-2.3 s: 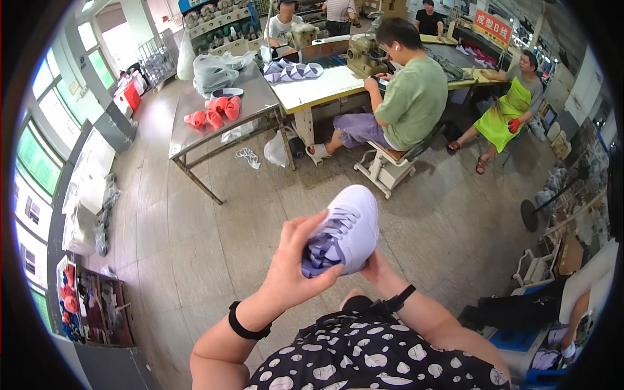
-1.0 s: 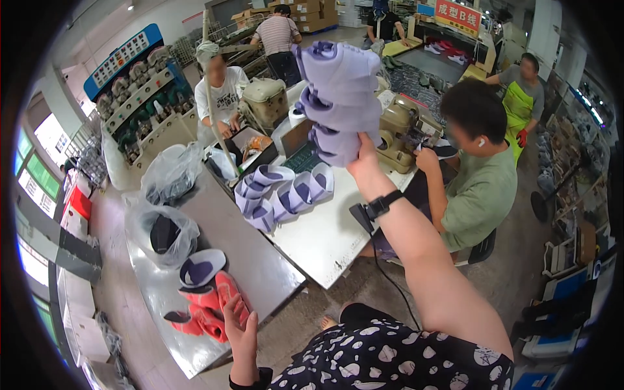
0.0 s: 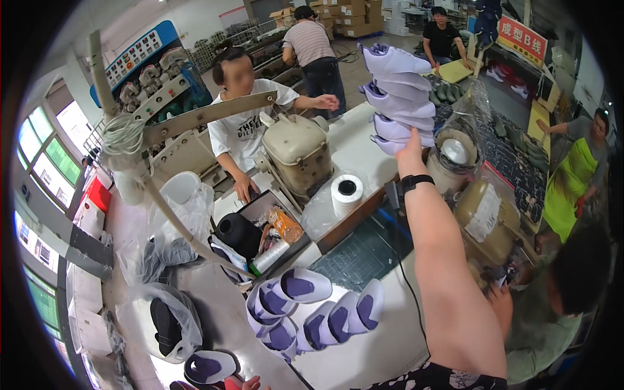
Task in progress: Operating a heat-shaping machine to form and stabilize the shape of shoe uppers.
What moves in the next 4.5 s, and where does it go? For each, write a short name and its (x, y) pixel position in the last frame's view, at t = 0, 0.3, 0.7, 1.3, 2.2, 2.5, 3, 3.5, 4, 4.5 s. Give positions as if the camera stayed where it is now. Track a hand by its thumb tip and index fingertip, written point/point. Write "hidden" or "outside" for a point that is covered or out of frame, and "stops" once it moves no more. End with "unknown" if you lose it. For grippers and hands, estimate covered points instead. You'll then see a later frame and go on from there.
stack of lavender shoe uppers: (398, 99) (398, 121) (374, 141) (394, 150) (394, 150) (394, 150) hidden hidden hidden hidden
left hand: (267, 388)/(257, 379) (272, 381)/(264, 372) (269, 386)/(261, 376) outside/(273, 387) unknown
right hand: (412, 120)/(404, 117) (421, 135)/(412, 132) (413, 138)/(407, 148) (421, 290)/(411, 293) unknown

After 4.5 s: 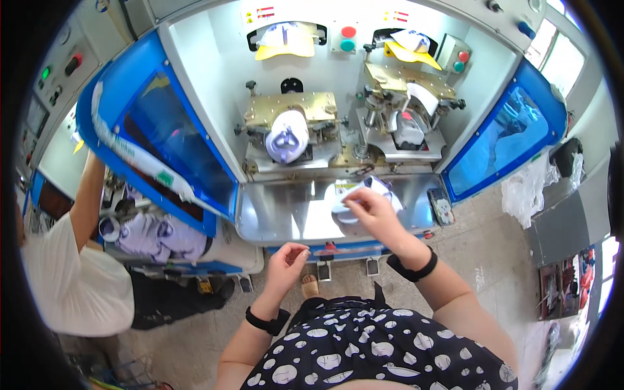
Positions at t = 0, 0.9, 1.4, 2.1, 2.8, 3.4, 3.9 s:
lavender shoe upper: (409, 42) (395, 47) (419, 128) (412, 124) (412, 116) (408, 126) (409, 130)
lavender shoe upper: (356, 198) (356, 198) (356, 198) (356, 198) (356, 198) (356, 198) (368, 193)
left hand: (306, 253)/(305, 250) (293, 220)/(294, 219) (402, 164)/(407, 173) (395, 144)/(403, 156) (395, 142)/(401, 165) (395, 145)/(402, 167) (359, 207)/(354, 201)
right hand: (349, 204)/(347, 201) (406, 54)/(413, 54) (415, 158)/(423, 155) (406, 150)/(415, 149) (409, 129)/(412, 116) (399, 139)/(397, 126) (391, 167)/(382, 153)

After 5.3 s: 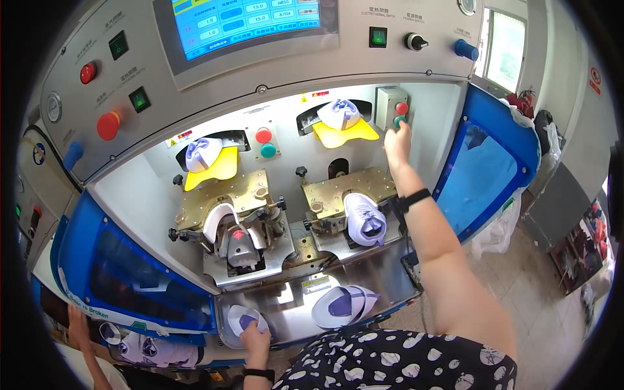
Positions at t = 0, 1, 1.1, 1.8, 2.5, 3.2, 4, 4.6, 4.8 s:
lavender shoe upper: (247, 322) (256, 315) (263, 316) (400, 278) (391, 274) stops
lavender shoe upper: (204, 153) (204, 153) (204, 153) (204, 153) (204, 153) (227, 252) (244, 249) (242, 245) (241, 244)
left hand: (265, 331)/(258, 325) (245, 326)/(245, 324) (248, 325)/(248, 323) (319, 300)/(326, 303) (278, 315)/(283, 314) (235, 301)/(250, 293) (241, 273)/(252, 266) stops
right hand: (379, 127)/(386, 123) (339, 272)/(330, 268) (335, 291)/(327, 287) (406, 302)/(406, 292) (246, 208)/(237, 188) (242, 291)/(242, 283) (236, 276)/(230, 260) stops

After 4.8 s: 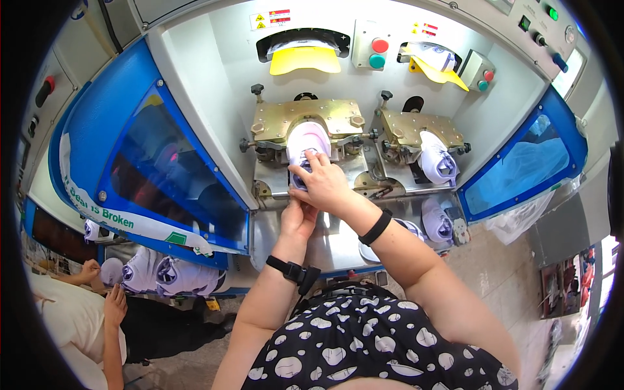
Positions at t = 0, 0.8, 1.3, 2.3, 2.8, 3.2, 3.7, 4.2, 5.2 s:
lavender shoe upper: (308, 153) (306, 166) stops
lavender shoe upper: (380, 246) (382, 239) (369, 212) (297, 44) stops
lavender shoe upper: hidden hidden (398, 247) (398, 247) (398, 247) (397, 240) (418, 233) (437, 227) (446, 223)
left hand: (290, 187)/(303, 183) (279, 191)/(298, 195) (366, 237)/(366, 219) (262, 260)/(271, 251) (302, 234)/(312, 232) (343, 227)/(345, 230) (394, 212)/(393, 211) (421, 210)/(422, 213) (401, 189)/(409, 194)
right hand: (293, 193)/(293, 167) (406, 253)/(404, 244) (405, 214)/(391, 212) (331, 79)/(337, 61) (376, 144)/(371, 141) (405, 260)/(401, 248) (416, 232)/(401, 238) (431, 224)/(418, 231) (441, 252)/(461, 225)

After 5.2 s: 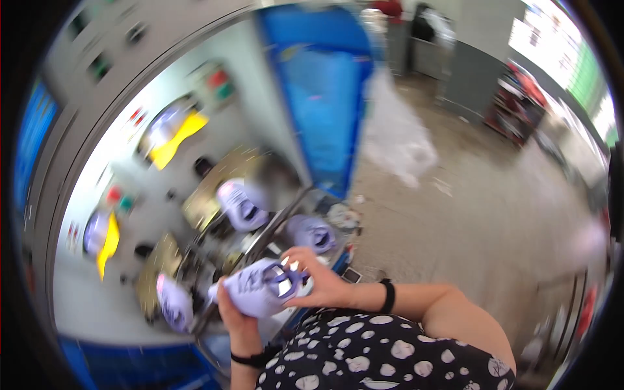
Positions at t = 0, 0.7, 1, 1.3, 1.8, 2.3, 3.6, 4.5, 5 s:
lavender shoe upper: (243, 205) (243, 205) (243, 205) (243, 205) (243, 205) (250, 214) (298, 243) stops
lavender shoe upper: (168, 125) (168, 125) (168, 125) (168, 125) (168, 125) (168, 125) (168, 125) (243, 202) (239, 204)
lavender shoe upper: (261, 287) (236, 315) (251, 332) (248, 323) (249, 314) (253, 312) stops
left hand: (220, 281)/(234, 273) (238, 325)/(245, 318) (247, 339)/(245, 340) (247, 335)/(241, 336) (263, 324)/(240, 323) (264, 327)/(243, 320) (254, 336)/(241, 334) (272, 323)/(270, 319) (281, 309)/(280, 306)
right hand: (289, 304)/(287, 264) (269, 331)/(247, 304) (297, 313)/(291, 303) (317, 298)/(320, 291) (347, 257)/(345, 256) (266, 245)/(264, 233) (191, 111)/(201, 104) (261, 232)/(269, 219) (250, 227)/(257, 218)

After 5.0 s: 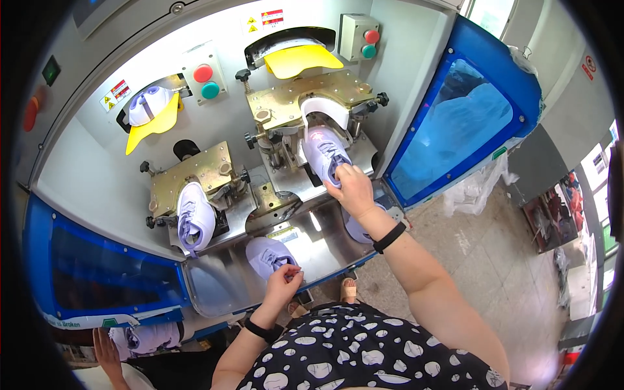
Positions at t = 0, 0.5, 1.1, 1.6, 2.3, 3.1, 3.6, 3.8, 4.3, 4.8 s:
lavender shoe upper: (270, 258) (270, 258) (270, 258) (270, 258) (274, 259) (296, 42) stops
left hand: (301, 273)/(299, 270) (301, 277)/(298, 274) (302, 278)/(299, 276) (305, 280)/(300, 277) (263, 282)/(262, 283) (246, 303)/(245, 303) (217, 277)/(212, 274) (206, 250)/(194, 244) (223, 245)/(210, 237) (219, 247)/(208, 240)
right hand: (328, 183)/(340, 179) (326, 182)/(337, 178) (325, 183)/(336, 180) (325, 183)/(335, 181) (293, 278)/(287, 270) (356, 62)/(359, 51) (331, 156)/(320, 156) (300, 288)/(281, 275) (293, 288)/(275, 280) (291, 293)/(269, 284)

